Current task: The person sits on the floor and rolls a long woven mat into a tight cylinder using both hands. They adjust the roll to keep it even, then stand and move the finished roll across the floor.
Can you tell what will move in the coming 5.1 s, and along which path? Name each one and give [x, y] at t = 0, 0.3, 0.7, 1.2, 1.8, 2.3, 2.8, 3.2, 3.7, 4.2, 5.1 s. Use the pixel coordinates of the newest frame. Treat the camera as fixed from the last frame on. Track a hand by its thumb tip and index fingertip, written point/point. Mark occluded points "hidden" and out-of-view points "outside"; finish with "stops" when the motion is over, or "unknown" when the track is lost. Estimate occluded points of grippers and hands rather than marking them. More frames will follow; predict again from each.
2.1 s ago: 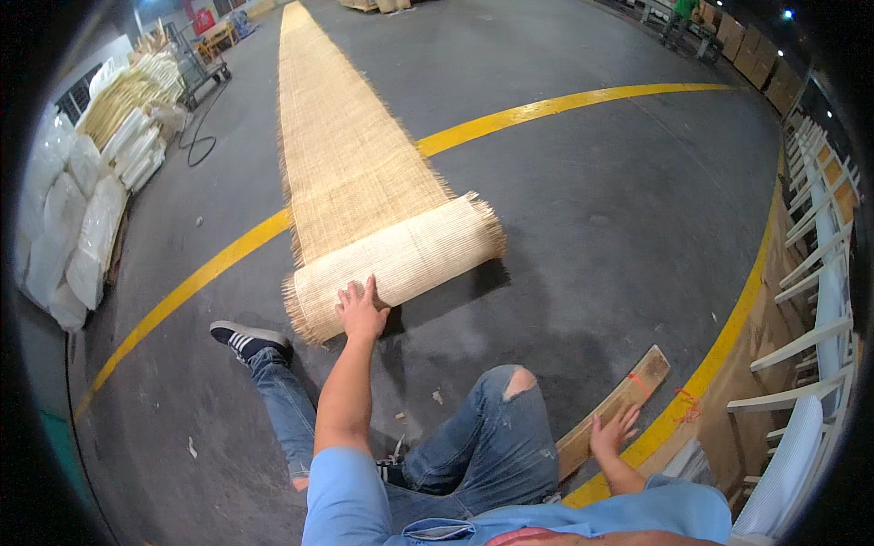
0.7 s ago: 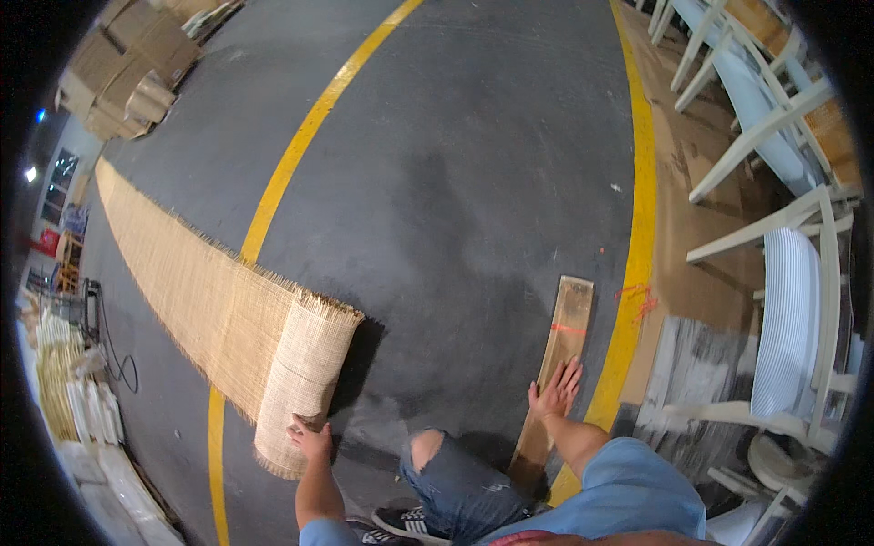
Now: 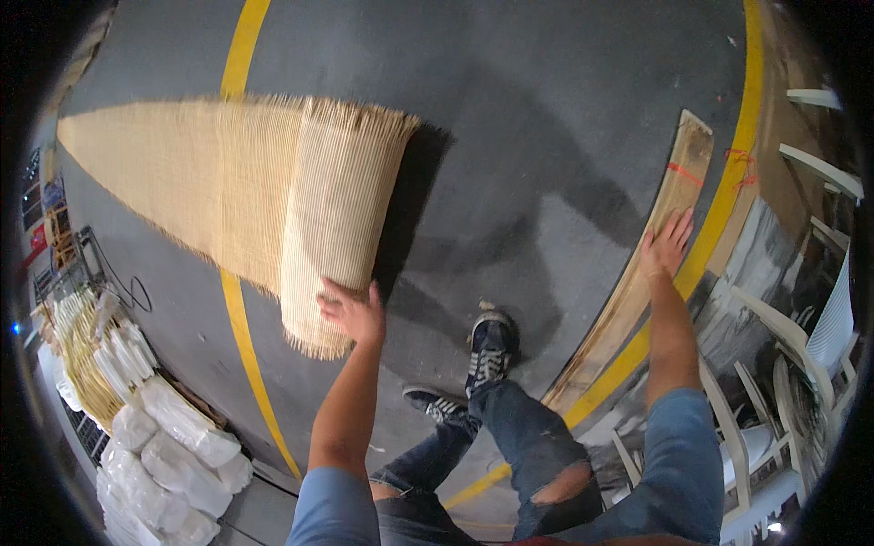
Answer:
long woven cane mat roll: [341, 221] [344, 220] [306, 230] [285, 227] [263, 207] [232, 190] [210, 192] [191, 181] [174, 175] [152, 181] [127, 165]
left hand: [374, 283]/[321, 274] [369, 283]/[319, 264] [318, 266]/[282, 249] [316, 290]/[279, 264] [284, 273]/[258, 245] [251, 245]/[226, 223] [226, 239]/[206, 217] [211, 212]/[192, 196] [178, 198]/[165, 192] [162, 208]/[153, 198] [128, 186]/[124, 182]
right hand: [654, 227]/[681, 207] [559, 244]/[549, 218] [354, 241]/[324, 233] [307, 214]/[276, 207] [285, 229]/[267, 225] [238, 176]/[230, 177] [231, 185]/[216, 187] [193, 166]/[186, 172] [183, 172]/[179, 170] [165, 193]/[156, 190] [140, 167]/[134, 163]

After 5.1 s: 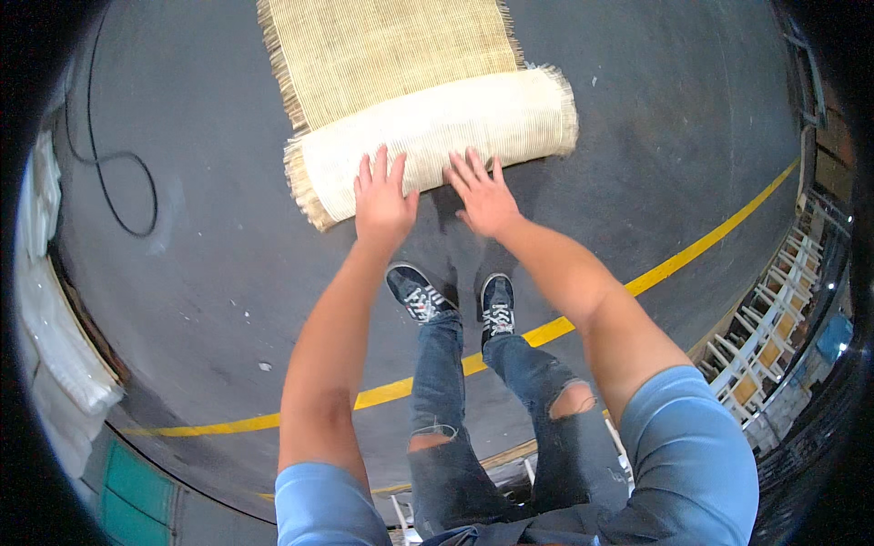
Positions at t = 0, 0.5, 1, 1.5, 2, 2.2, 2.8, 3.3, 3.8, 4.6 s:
long woven cane mat roll: [432, 134] [408, 61] [383, 9] outside outside outside outside outside hidden hidden
left hand: [415, 192]/[401, 152] [368, 131]/[364, 87] [357, 68]/[355, 29] outside outside outside outside unknown
right hand: [460, 211]/[447, 167] [405, 120]/[394, 68] [410, 44]/[393, 6] [436, 0]/outside outside outside outside outside unknown

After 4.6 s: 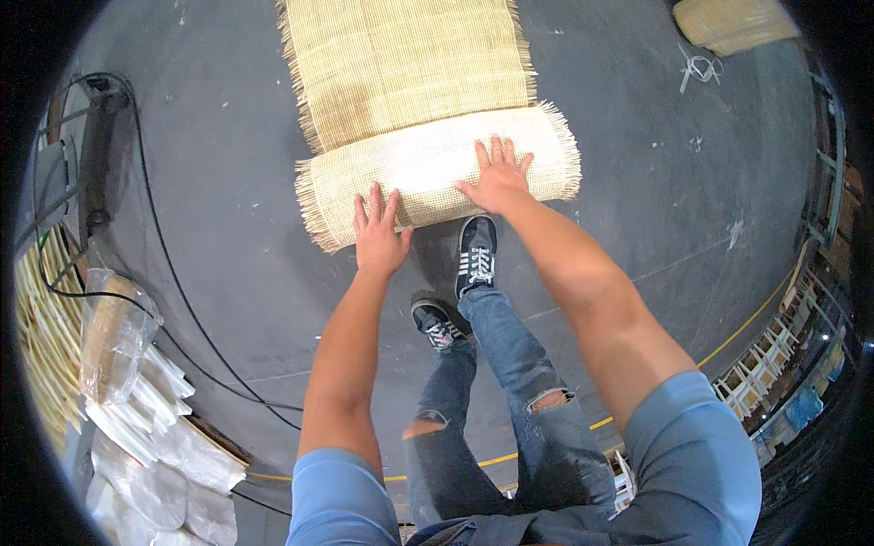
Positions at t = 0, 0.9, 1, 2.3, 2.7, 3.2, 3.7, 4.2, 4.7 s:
long woven cane mat roll: [437, 172] [403, 67] [404, 65] outside outside outside outside outside hidden
left hand: [409, 229]/[397, 189] [379, 130]/[373, 90] [376, 119]/[369, 81] outside outside outside outside outside unknown
right hand: [460, 184]/[482, 140] [419, 119]/[415, 72] [418, 126]/[413, 79] outside outside outside outside outside unknown

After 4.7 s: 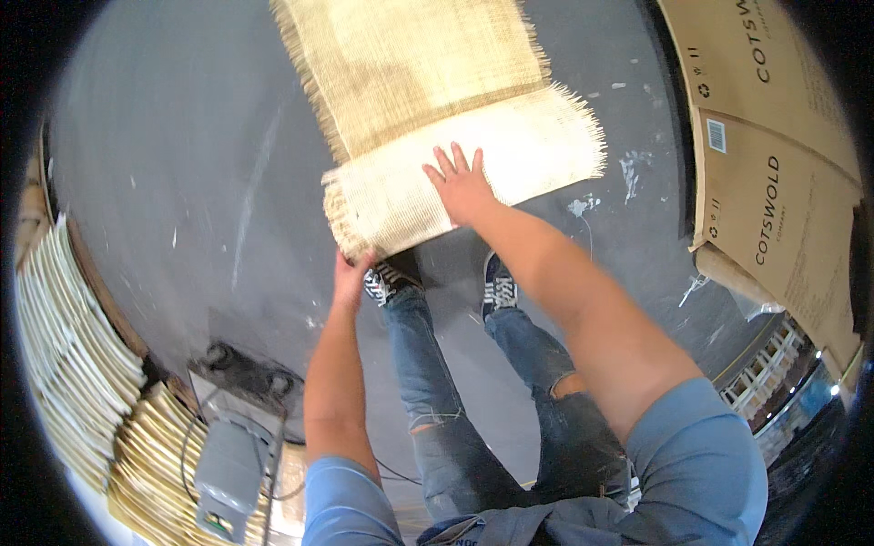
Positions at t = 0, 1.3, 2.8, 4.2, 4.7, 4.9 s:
long woven cane mat roll: [464, 169] [410, 77] [419, 67] outside outside outside
left hand: [372, 246]/[351, 232] [309, 134]/[295, 137] [309, 102]/[308, 116] outside outside outside
right hand: [447, 195]/[426, 166] [421, 119]/[408, 61] [519, 35]/[563, 13] outside outside outside

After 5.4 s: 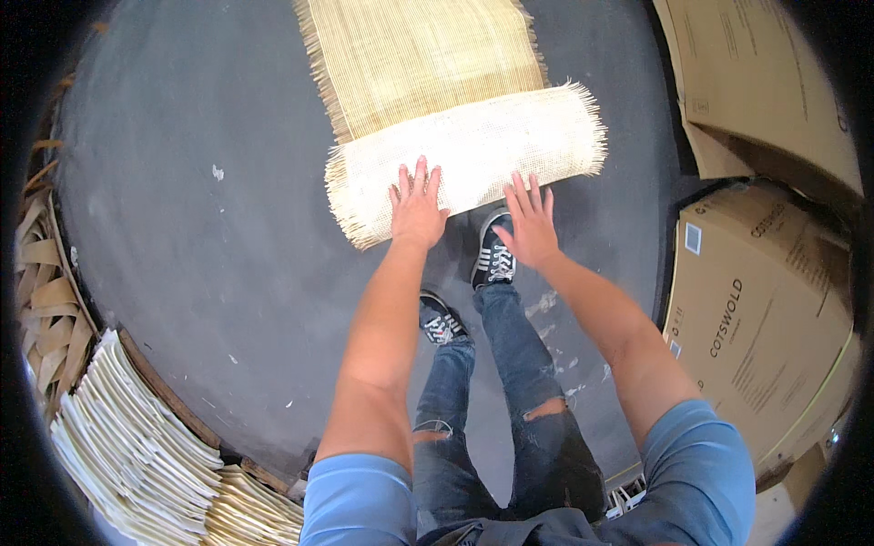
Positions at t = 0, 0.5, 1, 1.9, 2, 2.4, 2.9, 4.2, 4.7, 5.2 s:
long woven cane mat roll: [464, 157] [468, 85] [435, 19] outside outside outside outside hidden hidden hidden
left hand: [445, 210]/[436, 166] [465, 163]/[453, 117] [423, 53]/[408, 19] outside outside outside outside unknown
right hand: [494, 225]/[506, 181] [468, 97]/[471, 58] [460, 76]/[460, 33] outside outside outside outside unknown

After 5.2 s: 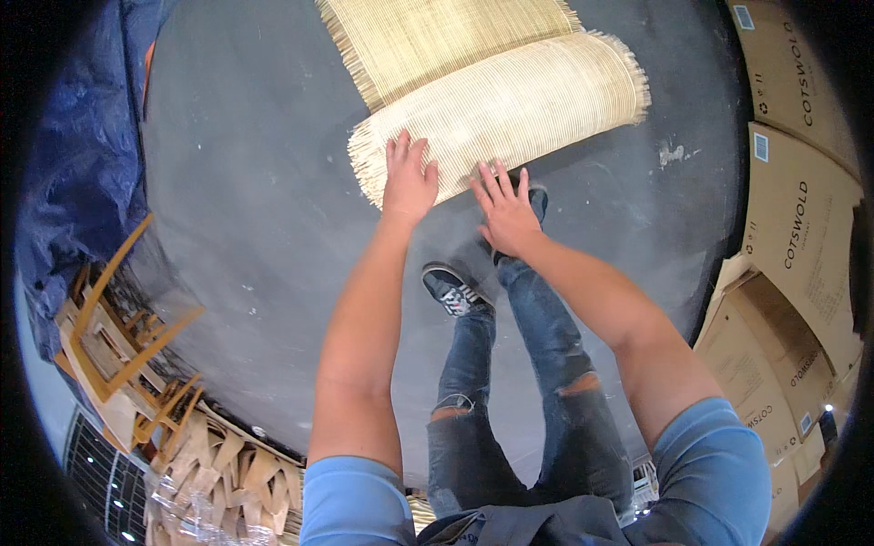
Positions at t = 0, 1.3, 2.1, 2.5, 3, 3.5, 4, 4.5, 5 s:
long woven cane mat roll: [498, 113] [482, 56] [507, 81] [488, 63] [473, 16] outside outside hidden hidden
left hand: [435, 163]/[425, 139] [338, 114]/[337, 135] [362, 120]/[349, 158] [342, 83]/[335, 111] [452, 42]/[438, 10] outside outside unknown
right hand: [480, 223]/[471, 176] [573, 10]/[578, 28] [601, 46]/[630, 56] [518, 110]/[500, 57] outside [460, 36]/[477, 33] outside unknown

